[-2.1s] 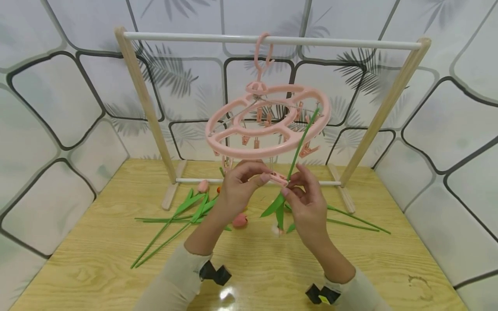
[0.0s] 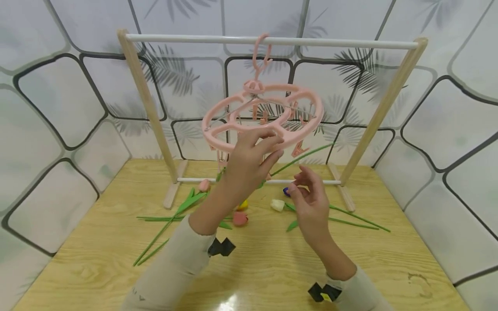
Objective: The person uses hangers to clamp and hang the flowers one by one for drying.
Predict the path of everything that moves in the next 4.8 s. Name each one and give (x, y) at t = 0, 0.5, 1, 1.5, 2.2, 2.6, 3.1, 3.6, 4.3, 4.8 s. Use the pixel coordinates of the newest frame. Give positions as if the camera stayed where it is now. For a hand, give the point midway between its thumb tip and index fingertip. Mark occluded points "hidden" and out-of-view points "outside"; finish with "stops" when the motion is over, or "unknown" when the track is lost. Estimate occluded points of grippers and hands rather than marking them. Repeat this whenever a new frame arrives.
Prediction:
white tulip: (327, 219) (327, 219) (327, 219) (327, 219) (327, 219) (326, 219) (325, 220) (324, 221) (314, 221) (293, 223)
left hand: (283, 147) (285, 146) (273, 149) (255, 148) (236, 148) (230, 145) (227, 145) (225, 144) (224, 155) (270, 213)
right hand: (294, 176) (297, 179) (321, 191) (328, 202) (330, 215) (330, 217) (329, 222) (330, 222) (318, 223) (298, 223)

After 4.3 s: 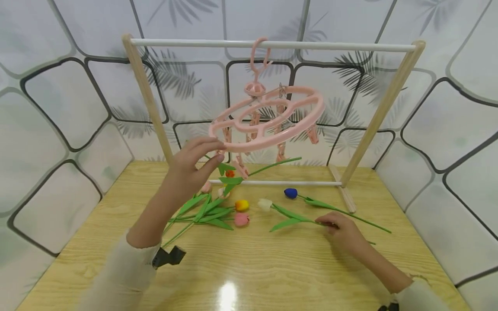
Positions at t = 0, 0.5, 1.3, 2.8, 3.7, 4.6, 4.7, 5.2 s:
white tulip: (314, 222) (294, 223) (277, 220) (274, 206) (275, 208) (274, 206) (276, 208) (281, 206)
left hand: (226, 157) (271, 214) (276, 218) (276, 207) stops
right hand: (319, 224) (299, 225) (286, 218) (289, 203) (279, 207) (275, 211) (275, 211) (280, 205)

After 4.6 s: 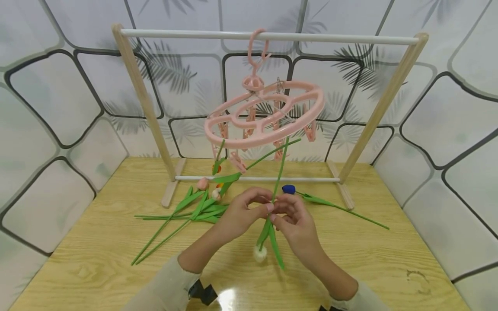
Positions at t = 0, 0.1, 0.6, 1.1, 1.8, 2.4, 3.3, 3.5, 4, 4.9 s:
white tulip: (272, 204) (274, 206) (280, 203) (282, 204) (295, 196) (299, 192) (297, 192) (297, 192) (295, 193) (292, 195)
left hand: (274, 201) (274, 201) (274, 201) (278, 205) (266, 187) (276, 138) (280, 140) (272, 140) (251, 137) (229, 134)
right hand: (273, 208) (273, 208) (278, 202) (280, 200) (293, 191) (297, 188) (295, 189) (294, 189) (293, 190) (289, 192)

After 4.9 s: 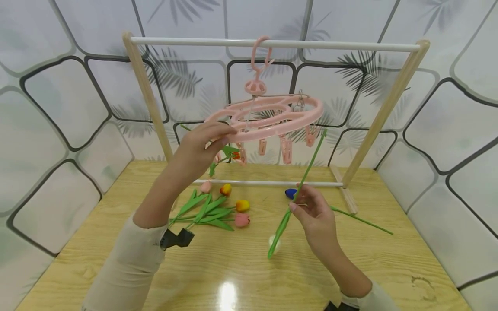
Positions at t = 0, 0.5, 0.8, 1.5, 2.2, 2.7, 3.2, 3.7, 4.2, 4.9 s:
white tulip: (295, 200) (293, 196) (291, 194) (282, 186) (283, 184) (284, 183) (278, 176) (274, 165) (274, 167) (276, 172)
left hand: (233, 138) (234, 168) (253, 190) (251, 160) (255, 158) (258, 163) (259, 165) (259, 163) (261, 165) (260, 168)
right hand: (292, 197) (292, 195) (293, 192) (284, 184) (285, 180) (285, 179) (279, 173) (276, 167) (276, 169) (276, 173)

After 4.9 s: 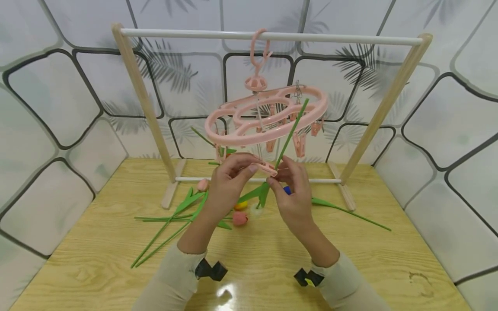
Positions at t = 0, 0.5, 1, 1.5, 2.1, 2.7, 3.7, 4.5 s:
white tulip: (275, 169) (277, 163) (271, 152) (249, 164) stops
left hand: (258, 164) (260, 161) (259, 159) (254, 155) (269, 128) (270, 131) (262, 134) (243, 130)
right hand: (275, 168) (276, 167) (276, 164) (279, 165) (298, 157) (317, 151) (334, 191) (351, 206)

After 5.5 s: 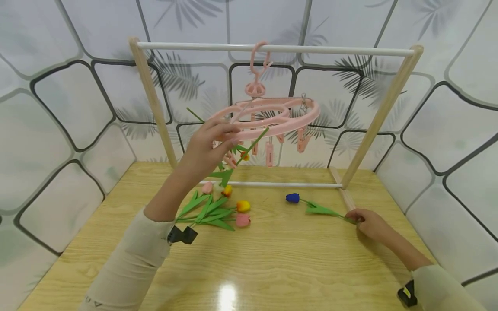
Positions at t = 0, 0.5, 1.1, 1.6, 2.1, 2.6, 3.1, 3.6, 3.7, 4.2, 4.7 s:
blue tulip: (342, 217) (340, 220) (340, 220) (328, 215) (300, 217) (284, 220) (282, 218) (280, 211) (280, 210) (283, 204) (281, 198)
left hand: (239, 137) (235, 135) (236, 135) (234, 137) (261, 191) (284, 219) (283, 220) (282, 214) (282, 212) (287, 201) (285, 196)
right hand: (352, 220) (343, 223) (341, 223) (331, 218) (306, 220) (292, 221) (287, 219) (291, 217) (289, 217) (287, 208) (283, 201)

